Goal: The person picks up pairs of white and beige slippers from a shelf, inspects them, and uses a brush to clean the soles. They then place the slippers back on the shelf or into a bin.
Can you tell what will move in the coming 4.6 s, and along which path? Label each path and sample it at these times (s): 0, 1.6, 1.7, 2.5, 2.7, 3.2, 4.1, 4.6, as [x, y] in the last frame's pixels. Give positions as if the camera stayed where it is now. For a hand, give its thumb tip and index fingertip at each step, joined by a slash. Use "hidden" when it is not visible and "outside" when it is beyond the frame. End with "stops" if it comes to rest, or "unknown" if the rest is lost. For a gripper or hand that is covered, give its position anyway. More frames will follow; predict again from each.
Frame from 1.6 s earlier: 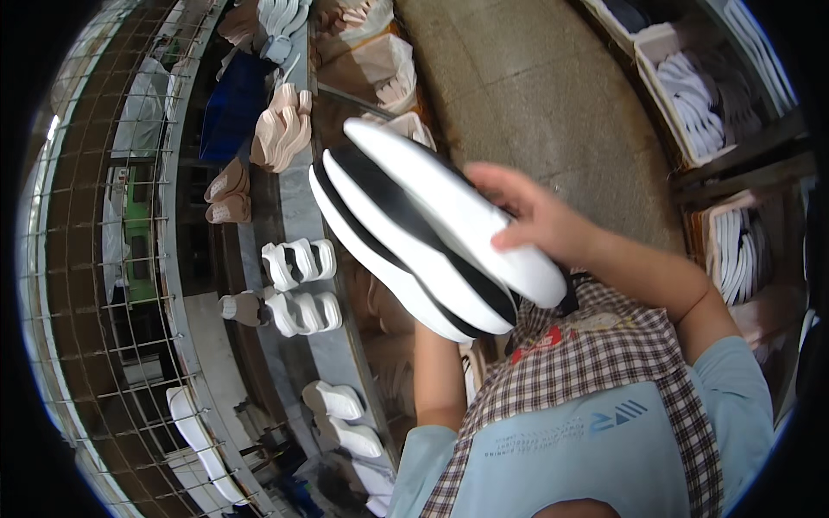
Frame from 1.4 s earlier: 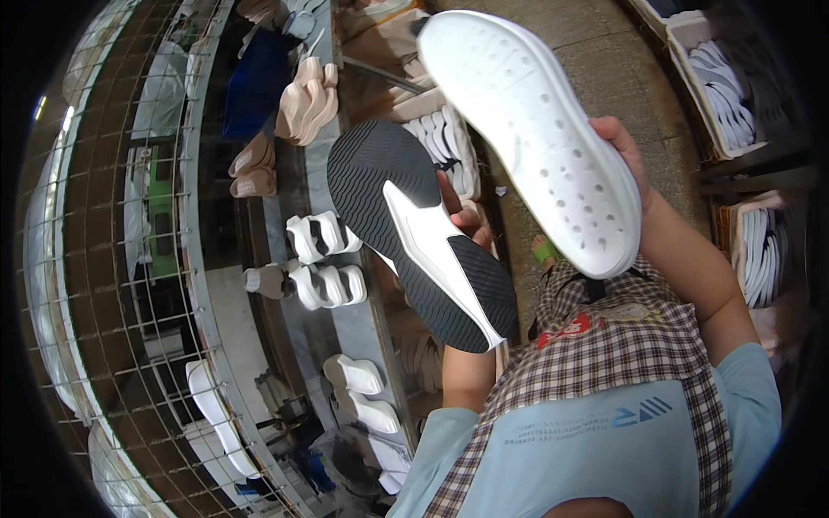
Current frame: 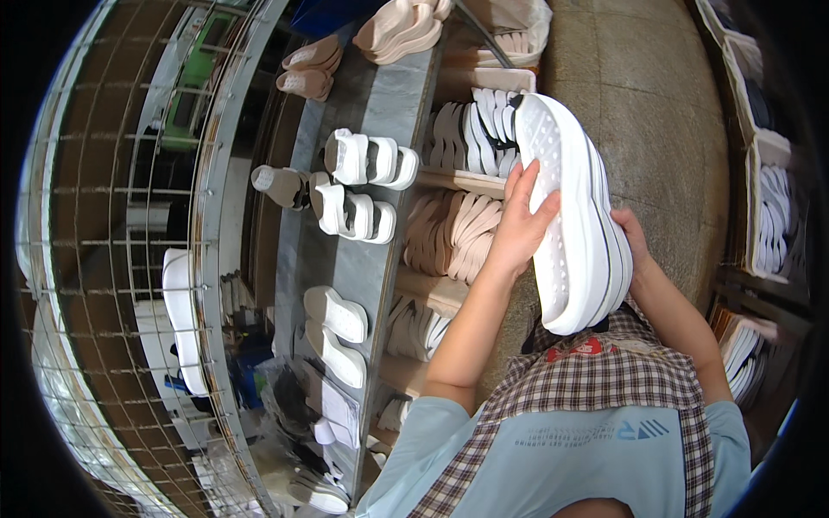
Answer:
stack of white soles with black tread: [576, 218] [590, 203] [592, 210] [552, 352] [515, 346] [470, 315] [470, 308] [466, 295]
pair of stacked white soles: [361, 158] [570, 205] [572, 213] [517, 383] [482, 373] [436, 311] [444, 297] [441, 295]
left hand: [556, 197]/[534, 166] [638, 277]/[639, 246] [635, 282]/[632, 242] [474, 405]/[482, 385] [457, 407]/[461, 392] [448, 349]/[435, 338] [443, 307]/[433, 302] [510, 330]/[511, 323]
right hand: [608, 208]/[577, 200] [619, 210]/[602, 219] [624, 214]/[607, 222] [535, 326]/[535, 334] [514, 317]/[511, 331] [503, 294]/[503, 292] [524, 345]/[526, 344] [572, 308]/[575, 307]

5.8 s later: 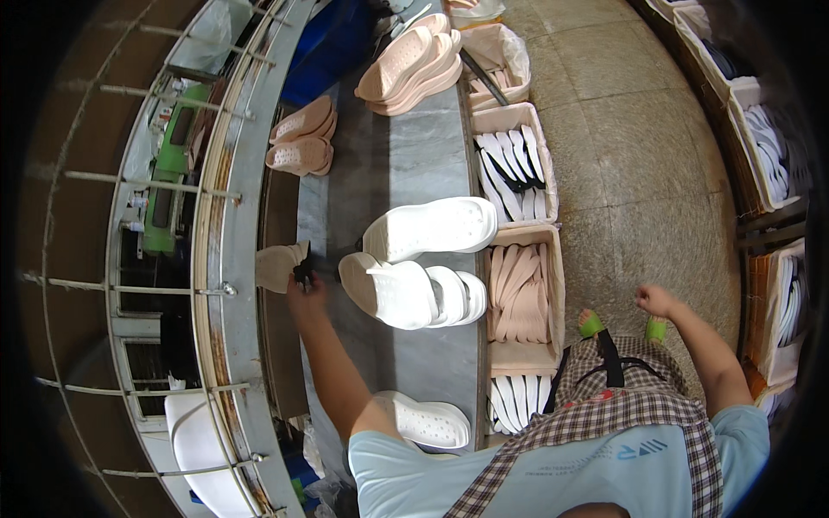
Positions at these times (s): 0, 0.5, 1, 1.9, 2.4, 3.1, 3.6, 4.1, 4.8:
stack of white soles with black tread: [284, 268] [507, 199] [700, 239] [684, 288] [686, 272] [703, 241] [695, 241] [694, 250] [695, 274]
left hand: [289, 275]/[301, 274] [512, 313]/[525, 288] [711, 281]/[687, 244] [689, 275]/[699, 276] [677, 258]/[688, 264] [705, 251]/[700, 227] [702, 246]/[696, 217] [691, 234]/[686, 200] [691, 261]/[693, 230]
right hand: [638, 303]/[640, 298] [640, 208]/[604, 206] [762, 247]/[721, 239] [731, 261]/[699, 283] [745, 253]/[709, 261] [781, 286]/[753, 240] [760, 332]/[748, 249] [754, 327]/[749, 252] [761, 268]/[757, 238]

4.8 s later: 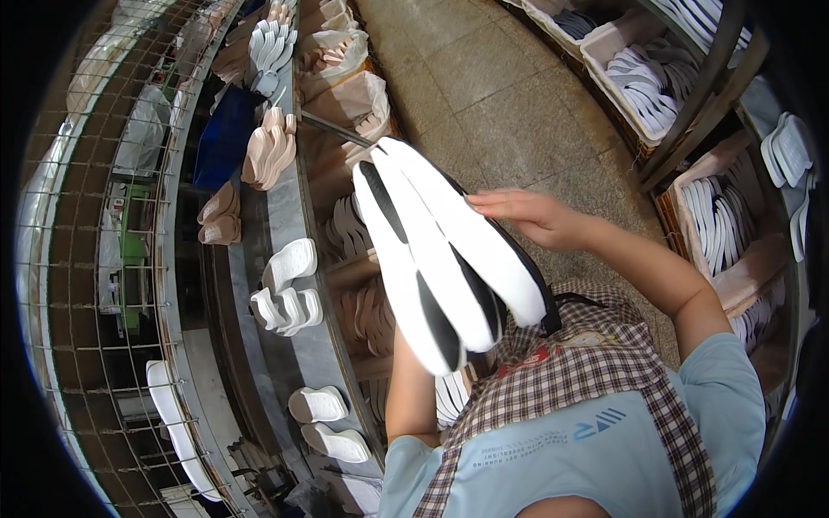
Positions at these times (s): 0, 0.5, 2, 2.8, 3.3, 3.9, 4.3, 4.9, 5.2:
stack of white soles with black tread: [443, 256] [429, 257] [484, 249] [493, 260] [498, 260] [499, 277] [508, 334] [470, 431] [404, 437]
pair of stacked white soles: [278, 310] [278, 310] [278, 310] [287, 321] [281, 319] [323, 355] [437, 350] [428, 439] [376, 444]
left hand: [407, 250]/[420, 223] [410, 253]/[423, 224] [441, 253]/[437, 231] [262, 333]/[278, 328] [265, 322]/[274, 318] [334, 377]/[313, 356] [479, 368]/[444, 354] [453, 451]/[434, 442] [388, 455]/[365, 453]
right hand: [501, 229]/[472, 206] [503, 245]/[475, 209] [521, 243]/[487, 229] [474, 246]/[469, 251] [481, 249]/[478, 245] [492, 283]/[485, 259] [490, 337]/[492, 326] [459, 438]/[458, 413] [415, 439]/[414, 423]

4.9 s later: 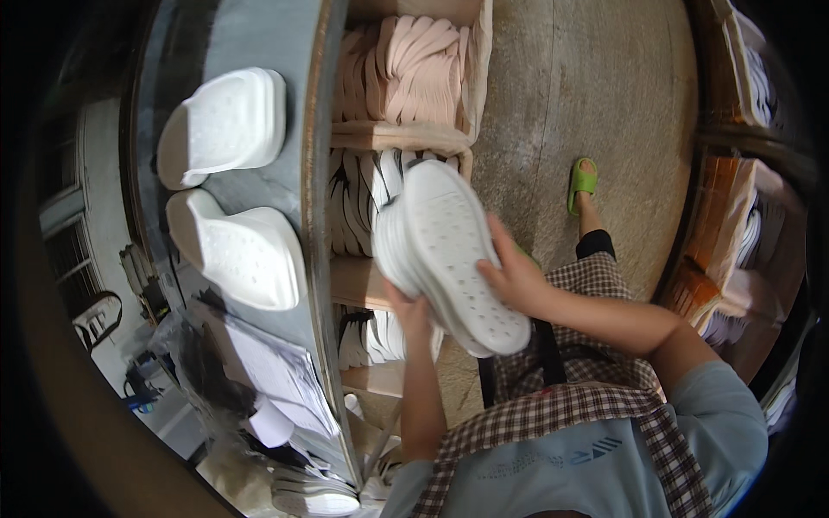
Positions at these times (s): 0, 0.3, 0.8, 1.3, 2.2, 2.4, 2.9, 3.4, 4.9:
stack of white soles with black tread: [456, 256] [329, 246] [361, 227] [352, 232] [352, 232] [352, 232] hidden hidden hidden
pair of stacked white soles: [402, 253] [289, 250] [338, 215] [331, 217] hidden hidden hidden hidden hidden
left hand: [423, 287]/[390, 263] [301, 275]/[264, 266] [337, 225]/[306, 223] [333, 232]/[310, 235] [584, 176]/[574, 106] [599, 15]/outside unknown
right hand: [477, 263]/[486, 210] [354, 250]/[357, 222] [407, 268]/[406, 267] [454, 307]/[452, 302] [641, 235]/[636, 237] [657, 195]/[653, 193] [684, 69]/[684, 76] [666, 36]/[665, 33] unknown

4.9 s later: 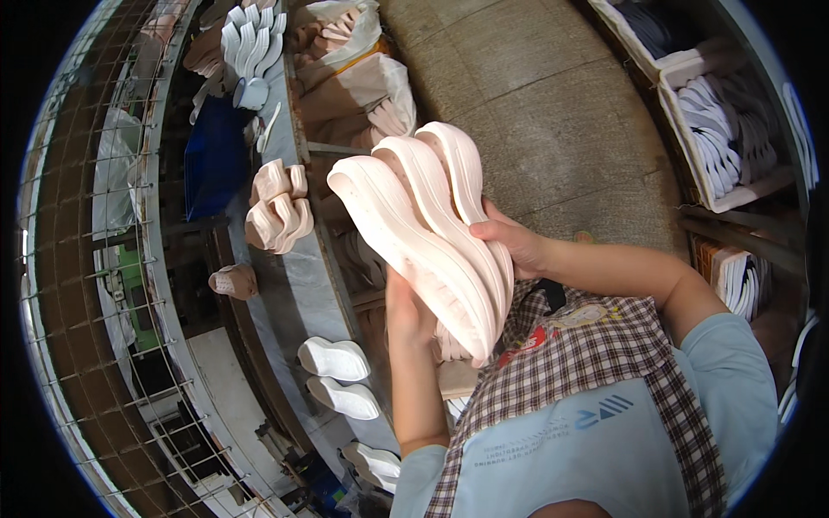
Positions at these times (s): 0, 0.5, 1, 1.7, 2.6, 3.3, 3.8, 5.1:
stack of beige-pink soles: [430, 236] [497, 239] [500, 229] [460, 219] [450, 226] [455, 234] [461, 246] [443, 240]
left hand: [409, 271]/[417, 237] [465, 210]/[487, 204] [472, 213]/[489, 201] [423, 220]/[451, 189] [397, 226]/[418, 191] [404, 222]/[419, 188] [421, 235]/[431, 202] [409, 269]/[428, 216]
right hand: [468, 229]/[453, 190] [519, 202]/[497, 229] [522, 196]/[504, 219] [507, 200]/[504, 163] [502, 277]/[489, 184] [512, 263]/[503, 185] [512, 205]/[477, 170] [540, 209]/[487, 182]

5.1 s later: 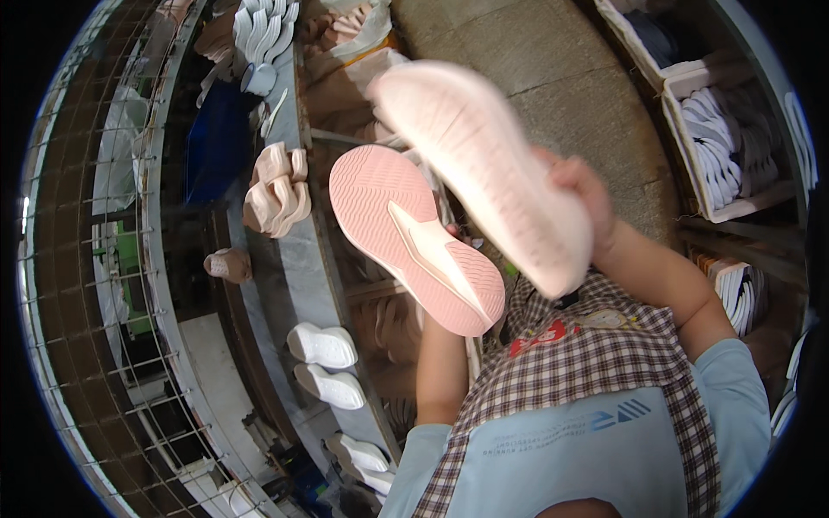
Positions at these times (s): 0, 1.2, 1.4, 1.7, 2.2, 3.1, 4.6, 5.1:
stack of beige-pink soles: [447, 214] [452, 237] [473, 251] [470, 252] [505, 199] [510, 201] [449, 315] [453, 305]
stack of beige-pink soles: [278, 164] [278, 164] [278, 164] [278, 164] [276, 171] [460, 212] [424, 318] [426, 308]
left hand: [409, 249]/[430, 197] [423, 253]/[421, 218] [440, 252]/[435, 230] [449, 260]/[431, 243] [278, 170]/[300, 171] [465, 279]/[484, 254] [449, 342]/[432, 339] [450, 324]/[432, 323]
right hand: [547, 187]/[494, 161] [527, 210]/[486, 196] [514, 238]/[477, 229] [497, 231]/[476, 235] [522, 194]/[502, 185] [512, 177]/[488, 170] [558, 291]/[563, 293] [560, 298]/[565, 298]

